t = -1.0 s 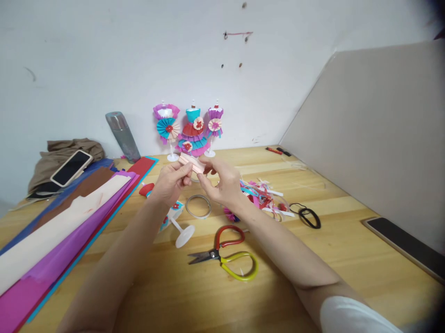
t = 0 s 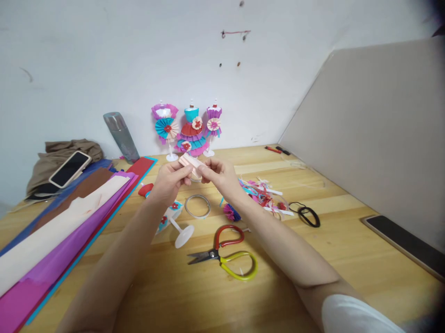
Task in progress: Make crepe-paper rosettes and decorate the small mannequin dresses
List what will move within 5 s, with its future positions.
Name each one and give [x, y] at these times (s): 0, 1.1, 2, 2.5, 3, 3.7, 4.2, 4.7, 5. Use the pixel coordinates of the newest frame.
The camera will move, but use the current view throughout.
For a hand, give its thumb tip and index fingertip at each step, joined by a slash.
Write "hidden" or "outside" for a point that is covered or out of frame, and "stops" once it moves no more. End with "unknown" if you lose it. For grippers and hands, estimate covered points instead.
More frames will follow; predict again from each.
pale pink pleated crepe paper: [192, 165] [190, 165] [191, 167] [192, 168] [195, 167] [196, 171] [198, 174] [196, 174] [194, 176]
left hand: [196, 167]/[192, 173] [195, 159]/[188, 172] [195, 166]/[192, 164] [197, 169]/[190, 166] [195, 165]/[189, 169] [197, 169]/[192, 174] [195, 171]/[191, 179] [197, 171]/[195, 175] [189, 164]/[189, 157]
right hand: [197, 166]/[200, 169] [200, 170]/[195, 171] [201, 169]/[199, 170] [201, 169]/[200, 171] [201, 169]/[200, 157] [198, 172]/[199, 174] [199, 178]/[197, 173] [201, 173]/[204, 177] [201, 175]/[204, 178]

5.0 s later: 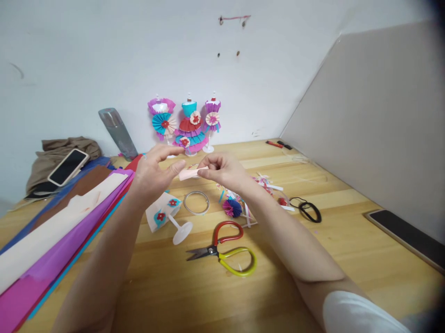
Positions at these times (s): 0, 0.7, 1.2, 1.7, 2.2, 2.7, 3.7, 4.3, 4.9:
pale pink pleated crepe paper: [191, 172] [193, 161] [193, 161] [193, 163] [192, 161] [194, 162] [192, 159] [195, 160] [195, 155]
left hand: [184, 160]/[185, 153] [196, 169]/[190, 157] [194, 163]/[188, 161] [193, 165]/[188, 164] [190, 162]/[184, 167] [192, 162]/[184, 168] [189, 160]/[183, 162] [193, 162]/[188, 163] [200, 172]/[191, 145]
right hand: [198, 171]/[201, 175] [201, 161]/[200, 163] [198, 163]/[199, 162] [197, 163]/[202, 164] [194, 164]/[199, 163] [193, 167]/[195, 165] [202, 167]/[198, 151] [197, 163]/[199, 158] [200, 158]/[204, 155]

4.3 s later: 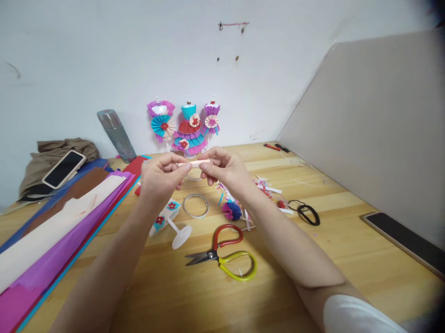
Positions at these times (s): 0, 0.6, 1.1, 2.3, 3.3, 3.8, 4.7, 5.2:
pale pink pleated crepe paper: [195, 163] [195, 158] [195, 161] [188, 163] [193, 239] [194, 246] [192, 246] [192, 243]
left hand: [193, 165]/[188, 166] [200, 175]/[191, 148] [194, 165]/[191, 161] [187, 168]/[180, 167] [185, 248]/[183, 244] [186, 253]/[184, 249] [181, 253]/[184, 254] [179, 251]/[186, 242]
right hand: [197, 166]/[199, 161] [201, 161]/[204, 158] [198, 164]/[201, 161] [194, 167]/[197, 165] [202, 243]/[205, 244] [202, 253]/[209, 253] [204, 247]/[198, 249] [204, 243]/[192, 242]

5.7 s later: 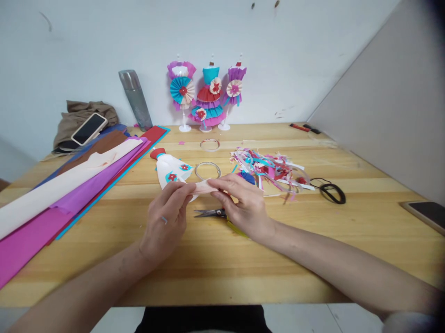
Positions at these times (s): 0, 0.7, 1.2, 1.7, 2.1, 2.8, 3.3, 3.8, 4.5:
pale pink pleated crepe paper: [202, 188] [202, 191] [206, 196] [205, 211] [206, 200] [208, 206] [205, 197] [198, 191] [209, 98]
scissors with red and yellow handles: [226, 214] [226, 214] [226, 214] [226, 214] [226, 214] [226, 214] [226, 214] [233, 188] [245, 141]
left hand: [188, 192]/[197, 188] [188, 191]/[197, 191] [197, 198]/[198, 202] [205, 204]/[209, 210] [206, 203]/[206, 210] [202, 206]/[202, 217] [200, 201]/[193, 219] [193, 195]/[198, 196] [202, 107]/[202, 118]
right hand: [215, 190]/[205, 185] [214, 190]/[209, 192] [212, 195]/[212, 197] [215, 207]/[215, 206] [216, 202]/[214, 208] [204, 210]/[206, 208] [225, 191]/[222, 191] unknown

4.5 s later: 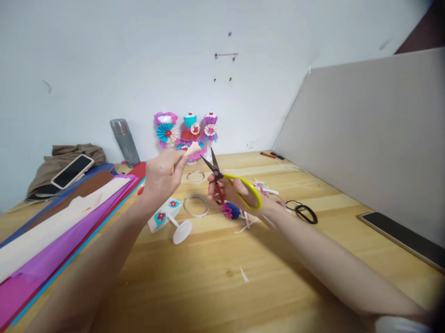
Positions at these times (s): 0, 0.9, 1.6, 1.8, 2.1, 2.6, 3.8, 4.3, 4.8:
pale pink pleated crepe paper: [191, 150] [201, 175] [201, 175] [201, 174] [200, 175] [201, 175] [189, 169] [188, 165] [203, 178]
scissors with red and yellow handles: [224, 182] [220, 193] [219, 193] [219, 192] [218, 194] [218, 194] [219, 195] [229, 222] [225, 252]
left hand: [187, 158]/[187, 163] [198, 177]/[194, 181] [198, 177]/[196, 179] [196, 177]/[194, 180] [196, 177]/[195, 178] [197, 177]/[194, 181] [186, 172]/[186, 173] [185, 167]/[184, 172] [199, 181]/[196, 182]
right hand: [233, 181]/[209, 181] [211, 196]/[207, 195] [208, 195]/[215, 201] [209, 195]/[217, 203] [209, 198]/[214, 204] [209, 193]/[214, 205] [209, 194]/[215, 207] [225, 229]/[231, 228] unknown

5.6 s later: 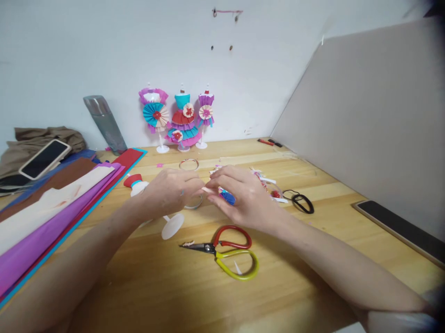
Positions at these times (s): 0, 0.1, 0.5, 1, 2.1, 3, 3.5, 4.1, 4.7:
pale pink pleated crepe paper: [206, 190] [207, 190] [208, 192] [211, 193] [206, 180] [188, 166] [176, 159] [177, 164] [186, 178]
scissors with red and yellow handles: [218, 250] [218, 250] [218, 250] [218, 250] [218, 250] [218, 250] [219, 251] [235, 200] [220, 190]
left hand: [204, 190]/[195, 195] [203, 189]/[195, 196] [205, 193]/[195, 198] [204, 191]/[198, 195] [215, 182]/[208, 189] [192, 174]/[192, 178] [183, 166]/[176, 170] [180, 170]/[175, 176] [186, 183]/[192, 188]
right hand: [208, 192]/[208, 195] [210, 191]/[211, 195] [213, 196]/[216, 198] [208, 201]/[206, 185] [210, 184]/[209, 191] [197, 191]/[195, 175] [236, 251]/[221, 247] [233, 226]/[222, 201] [206, 215]/[210, 190]

